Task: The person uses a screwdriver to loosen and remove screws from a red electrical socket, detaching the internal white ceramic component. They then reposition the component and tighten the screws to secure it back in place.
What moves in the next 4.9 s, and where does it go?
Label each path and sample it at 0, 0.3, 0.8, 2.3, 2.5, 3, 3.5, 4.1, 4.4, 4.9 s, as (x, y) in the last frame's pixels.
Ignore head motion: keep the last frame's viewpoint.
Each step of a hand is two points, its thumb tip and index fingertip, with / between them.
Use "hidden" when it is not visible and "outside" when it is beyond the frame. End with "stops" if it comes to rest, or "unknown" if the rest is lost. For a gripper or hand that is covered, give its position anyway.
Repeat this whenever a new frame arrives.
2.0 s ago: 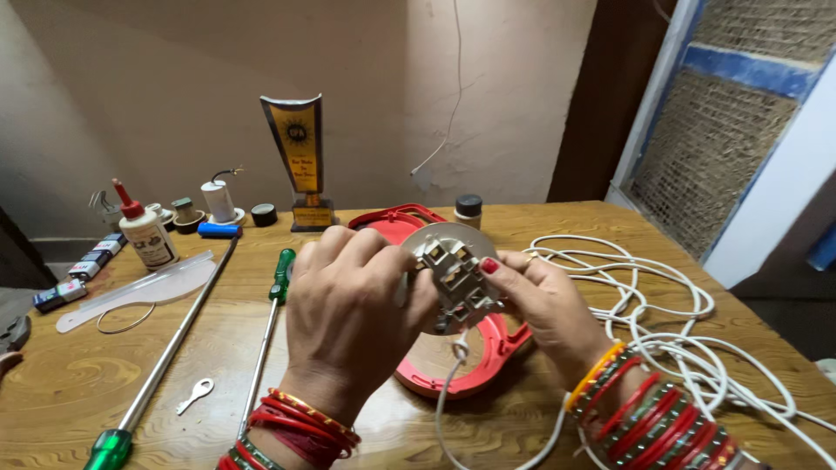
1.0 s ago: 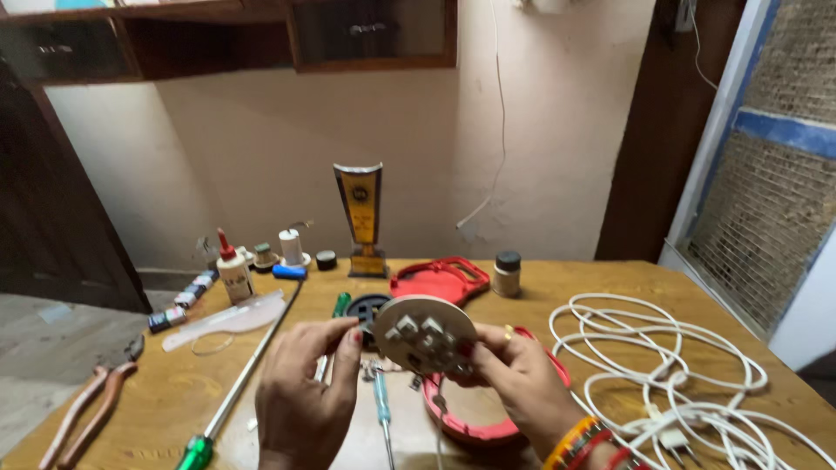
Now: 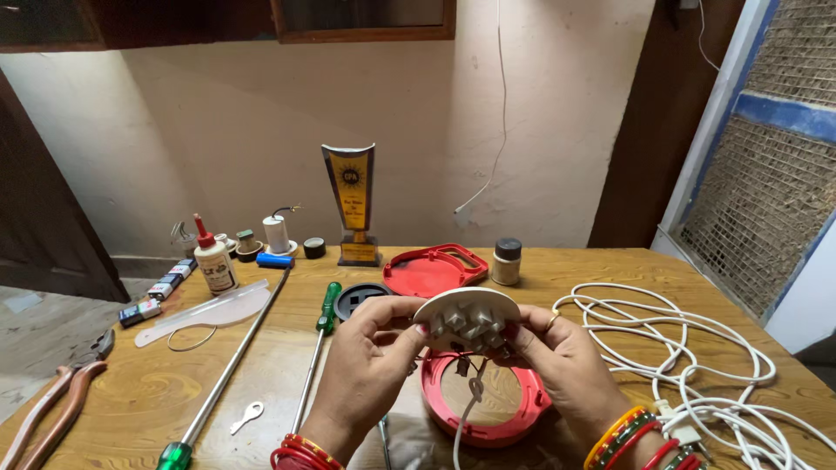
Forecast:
round white socket plate: (468, 320) (463, 323) (464, 321) (482, 316) (486, 315) (486, 317) (485, 322) (480, 331) (478, 333) (475, 338)
left hand: (423, 328)/(428, 311) (419, 330)/(426, 313) (409, 334)/(420, 321) (402, 328)/(405, 318) (393, 339)/(390, 334) (413, 447)/(412, 442) (392, 369)/(374, 375) (396, 331)/(399, 327) (394, 328)/(401, 323) (396, 324)/(405, 314)
right hand: (511, 325)/(487, 315) (509, 329)/(487, 322) (509, 329)/(488, 325) (523, 324)/(503, 326) (528, 321)/(508, 322) (527, 324)/(506, 327) (526, 328)/(507, 332) (520, 334)/(499, 339) (522, 336)/(502, 337) (522, 342)/(500, 332)

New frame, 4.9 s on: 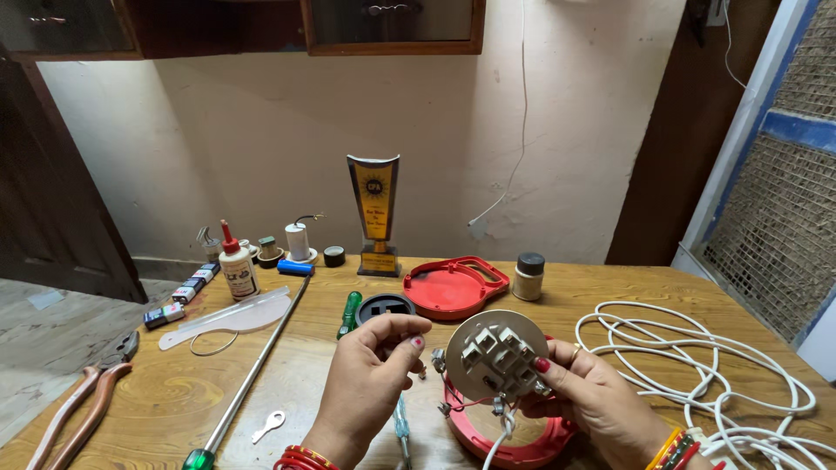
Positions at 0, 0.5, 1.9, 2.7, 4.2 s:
left hand: (420, 340)/(429, 329) (425, 344)/(433, 337) (363, 330)/(359, 313) (453, 342)/(463, 344) (450, 357)/(459, 351)

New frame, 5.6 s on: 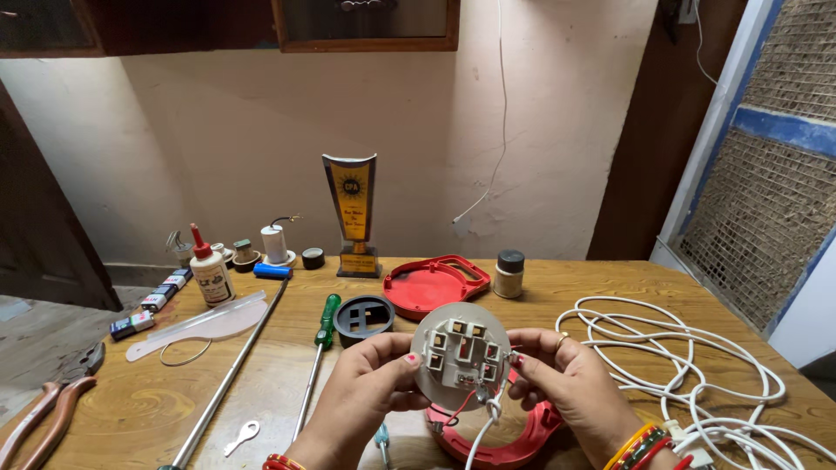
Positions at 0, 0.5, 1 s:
right hand: (521, 358)/(504, 343) (517, 368)/(496, 347) (508, 380)/(494, 343)

